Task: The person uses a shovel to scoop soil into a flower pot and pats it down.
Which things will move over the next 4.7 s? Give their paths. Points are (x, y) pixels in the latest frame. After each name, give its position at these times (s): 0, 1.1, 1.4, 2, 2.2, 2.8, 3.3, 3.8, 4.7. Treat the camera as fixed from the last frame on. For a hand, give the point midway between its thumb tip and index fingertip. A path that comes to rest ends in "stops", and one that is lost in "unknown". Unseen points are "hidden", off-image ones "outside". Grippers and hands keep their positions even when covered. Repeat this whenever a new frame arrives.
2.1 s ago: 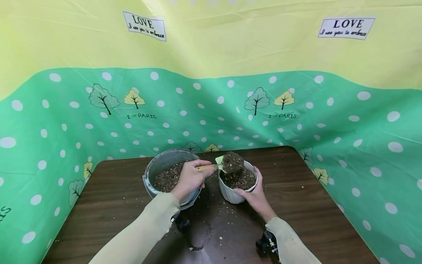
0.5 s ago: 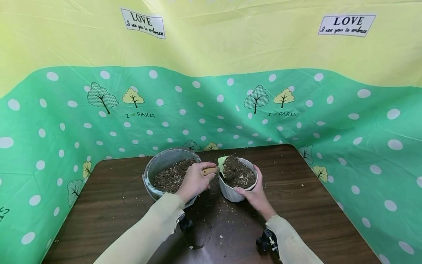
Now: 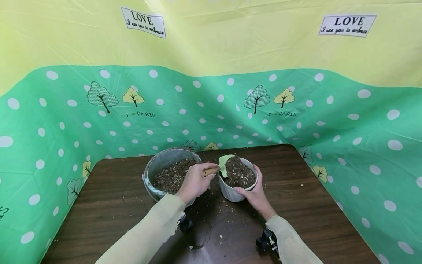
small green shovel with wooden handle: (222, 167) (219, 164) (218, 163) (212, 163) (203, 159) (171, 155) (162, 160) (163, 165) (169, 176)
left hand: (223, 171) (220, 168) (219, 167) (212, 165) (203, 161) (170, 158) (161, 163) (162, 167) (171, 177)

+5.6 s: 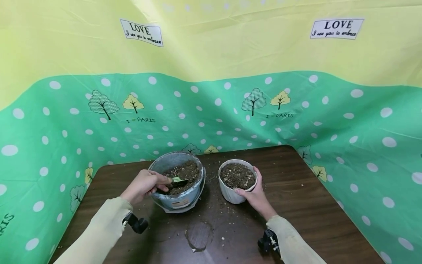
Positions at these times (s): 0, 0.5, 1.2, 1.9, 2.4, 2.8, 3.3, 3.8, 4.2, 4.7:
small green shovel with wooden handle: (173, 181) (174, 177) (174, 177) (168, 173) (172, 170) (186, 165) (202, 163) (211, 165) (214, 167) (219, 170)
left hand: (175, 180) (177, 179) (177, 178) (166, 176) (171, 173) (185, 168) (201, 166) (210, 167) (216, 169) (221, 172)

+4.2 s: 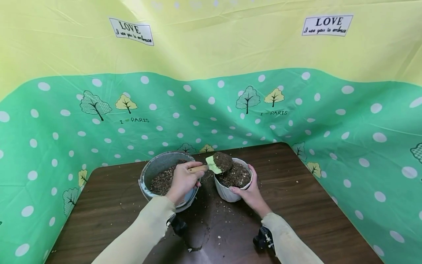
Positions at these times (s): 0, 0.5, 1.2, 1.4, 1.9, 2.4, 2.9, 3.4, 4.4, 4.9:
small green shovel with wooden handle: (209, 166) (214, 169) (219, 171) (216, 170) (216, 168) (222, 174) (224, 173) (214, 170) (157, 164) (161, 166)
left hand: (210, 168) (215, 171) (221, 174) (217, 173) (218, 171) (223, 180) (224, 178) (214, 175) (154, 168) (160, 170)

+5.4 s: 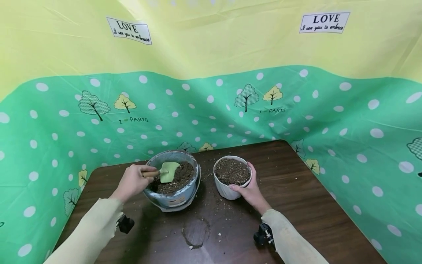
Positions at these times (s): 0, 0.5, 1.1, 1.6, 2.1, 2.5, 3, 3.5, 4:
small green shovel with wooden handle: (162, 173) (166, 177) (165, 174) (168, 167) (197, 162) (212, 165) (219, 169) (221, 170) (209, 171)
left hand: (160, 175) (168, 178) (166, 174) (167, 169) (195, 164) (212, 166) (221, 171) (223, 173) (211, 175)

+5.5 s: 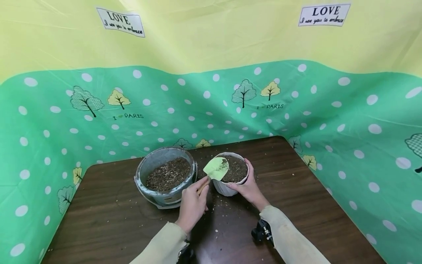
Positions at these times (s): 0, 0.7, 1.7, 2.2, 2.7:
small green shovel with wooden handle: (210, 175) (220, 173) (216, 170) (212, 177) (205, 177)
left hand: (215, 182) (225, 178) (221, 172) (215, 180) (208, 179)

